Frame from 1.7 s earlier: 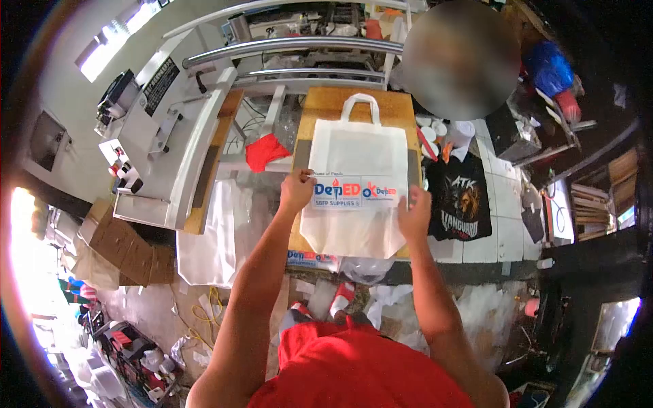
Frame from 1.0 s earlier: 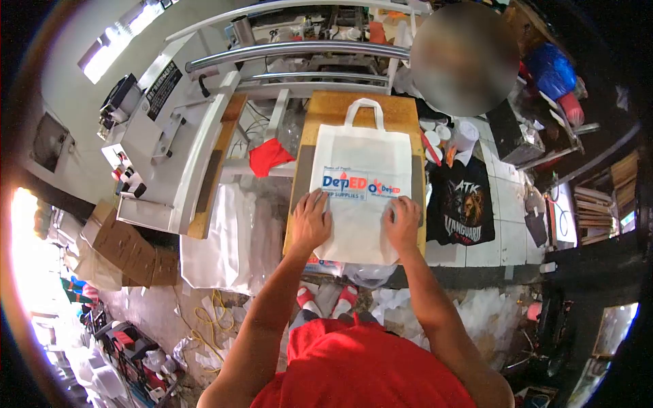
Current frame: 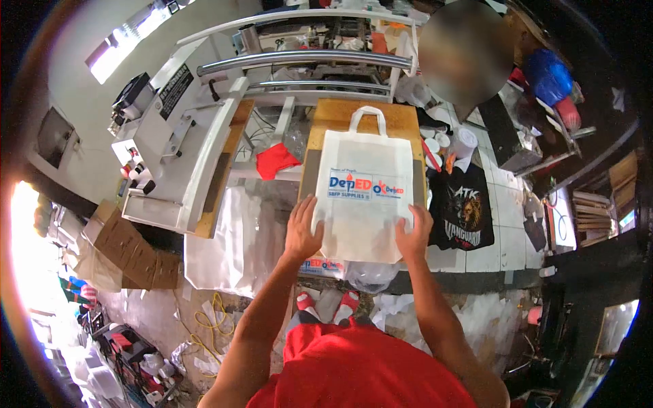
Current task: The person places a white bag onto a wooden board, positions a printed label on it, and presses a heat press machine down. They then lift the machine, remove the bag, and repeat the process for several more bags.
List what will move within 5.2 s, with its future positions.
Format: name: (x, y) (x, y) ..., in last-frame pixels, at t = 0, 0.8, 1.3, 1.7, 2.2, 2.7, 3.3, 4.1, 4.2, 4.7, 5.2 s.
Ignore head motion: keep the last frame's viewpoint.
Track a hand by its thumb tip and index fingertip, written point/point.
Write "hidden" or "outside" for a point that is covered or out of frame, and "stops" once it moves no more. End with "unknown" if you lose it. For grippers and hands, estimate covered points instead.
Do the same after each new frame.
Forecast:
white heat press head: (173, 146) (158, 163) (173, 150) (232, 155) (311, 165) (350, 151) (368, 141) (370, 159) stops
left hand: (318, 220)/(313, 198) (145, 193)/(136, 187) (164, 191)/(159, 189) (227, 201)/(218, 196) (302, 223)/(303, 203) (191, 259)/(194, 257) (154, 207)/(152, 208) (185, 260)/(180, 260) (190, 269)/(182, 267) (187, 271)/(180, 270) (197, 283)/(194, 284)
right hand: (400, 219)/(409, 207) (401, 238)/(415, 227) (400, 240)/(417, 230) (400, 229)/(413, 221) (299, 217)/(304, 197) (327, 201)/(345, 201) (362, 204)/(379, 203) (338, 263)/(361, 259) (344, 306)/(365, 302) (334, 379)/(346, 379) (318, 363)/(328, 362)

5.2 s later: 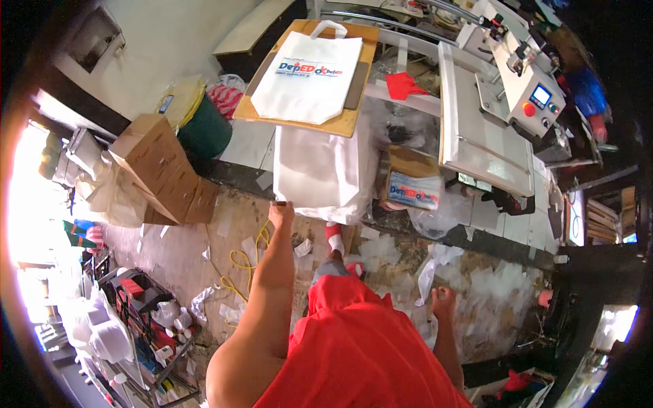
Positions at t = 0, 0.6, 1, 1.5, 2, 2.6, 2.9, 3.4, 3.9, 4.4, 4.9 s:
white tote bag: (316, 175) (326, 188) (335, 229) (326, 45) (314, 72) (311, 79) stops
left hand: (291, 199)/(283, 202) (300, 232)/(302, 234) (281, 228)/(289, 223) outside (271, 61)/(278, 55) (267, 72)/(270, 62) (283, 59)/(286, 48) (271, 71)/(269, 58) (271, 72)/(270, 60) (268, 79)/(264, 66) (225, 109)/(223, 107)
right hand: (433, 288)/(441, 287) (408, 247)/(395, 251) (382, 225)/(392, 205) outside (348, 66)/(348, 57) (339, 86)/(340, 75) (307, 71)/(311, 59) (295, 82)/(305, 68) (293, 82)/(303, 67) (316, 87)/(328, 72) (384, 159)/(388, 153)

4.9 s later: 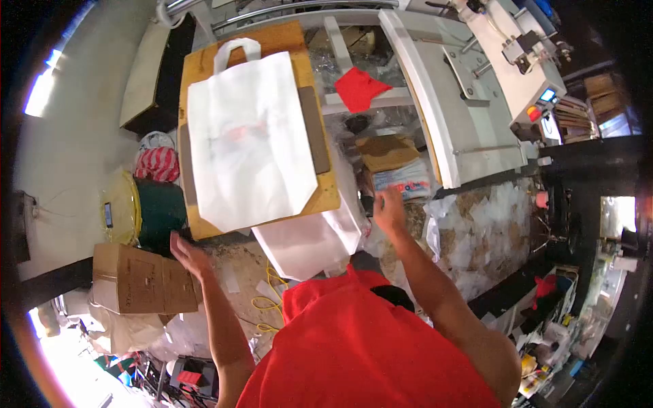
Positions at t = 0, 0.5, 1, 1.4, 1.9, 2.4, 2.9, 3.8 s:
white heat press head: (480, 87) (480, 87) (480, 87) (480, 87) (480, 87) (480, 87) (480, 87) (470, 69)
printed DepEd transfer label: (402, 186) (399, 185) (404, 186) (372, 225) (237, 133) (241, 132) stops
left hand: (180, 236)/(175, 230) (298, 324)/(291, 322) (331, 272)/(328, 272) (322, 203)/(322, 198) (199, 145)/(195, 141) (206, 173)/(195, 157) (186, 192)/(179, 183) (187, 190)/(191, 192)
right hand: (376, 198)/(378, 190) (390, 184)/(387, 177) (398, 186)/(398, 184) (385, 203)/(382, 192) (283, 154)/(285, 135) (274, 157)/(275, 134) (373, 148)/(383, 126) (496, 132)/(504, 129)

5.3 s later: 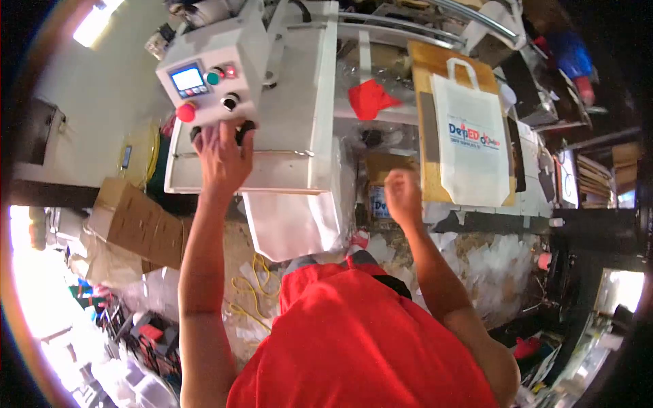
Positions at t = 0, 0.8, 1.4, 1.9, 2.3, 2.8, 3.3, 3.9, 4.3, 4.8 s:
white tote bag: (294, 222) (298, 218) (385, 293) (585, 99) (472, 140) stops
printed DepEd transfer label: hidden hidden hidden hidden hidden hidden hidden (404, 207) (398, 204) (435, 241)
left hand: (250, 131)/(241, 119) (264, 198)/(237, 175) (318, 311)/(313, 291) (524, 123)/(551, 102) (448, 167)/(447, 148) (454, 175)/(451, 156) (458, 177)/(453, 157) (339, 315)/(338, 314) (319, 356)/(317, 356) (427, 251)/(426, 238)
right hand: (376, 181)/(382, 173) (336, 206)/(339, 208) (454, 265)/(452, 246) (603, 160)/(613, 152) (506, 166)/(503, 156) (508, 171)/(509, 161) (508, 172)/(510, 161) (427, 217)/(427, 212) (420, 195)/(420, 186) (449, 230)/(445, 226)

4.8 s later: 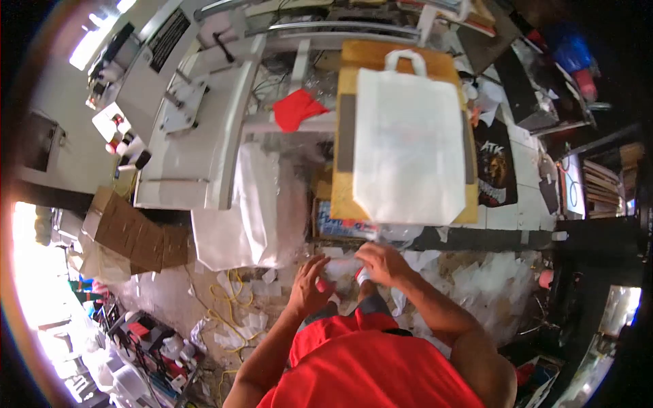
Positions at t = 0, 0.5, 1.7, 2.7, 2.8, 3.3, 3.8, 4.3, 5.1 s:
white heat press head: (175, 117) (175, 117) (175, 117) (175, 117) (175, 117) (175, 117) (175, 117) (175, 117) (199, 97)
white tote bag: (408, 146) (408, 146) (414, 144) (434, 146) stops
printed DepEd transfer label: (344, 266) (424, 176) (414, 133) (415, 134) (414, 134) (416, 134) (423, 135) (432, 133) (432, 133)
left hand: (330, 277)/(328, 261) (378, 160)/(372, 153) (360, 189)/(350, 177) (389, 161)/(382, 137) (393, 163)/(381, 137) (396, 166)/(385, 140) (396, 166)/(389, 140) (203, 174)/(198, 172) (180, 147)/(175, 150)
right hand: (369, 253)/(363, 248) (470, 160)/(471, 155) (461, 188)/(466, 182) (451, 163)/(460, 151) (449, 162)/(457, 150) (451, 163)/(459, 150) (454, 163)/(466, 148) (465, 199)/(482, 188) (466, 204)/(483, 191)

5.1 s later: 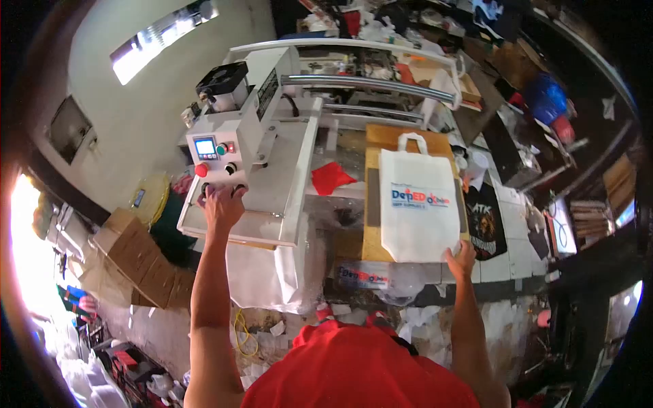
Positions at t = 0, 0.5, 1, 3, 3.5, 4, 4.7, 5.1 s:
white heat press head: (245, 155) (242, 162) (272, 169) (399, 173) stops
white tote bag: (267, 273) (267, 273) (267, 273) (230, 312) (125, 268) (209, 185) stops
left hand: (243, 188)/(236, 190) (250, 192)/(239, 198) (262, 206)/(258, 197) (203, 306)/(208, 292) (111, 234)/(108, 213) (188, 183)/(193, 173) (189, 196)/(189, 185) (191, 201)/(190, 192)
right hand: (448, 248)/(461, 237) (393, 248)/(410, 237) (250, 210)/(255, 190) (278, 334)/(291, 319) (170, 248)/(171, 232) (241, 188)/(244, 178) (240, 206)/(240, 194) (243, 204)/(244, 192)

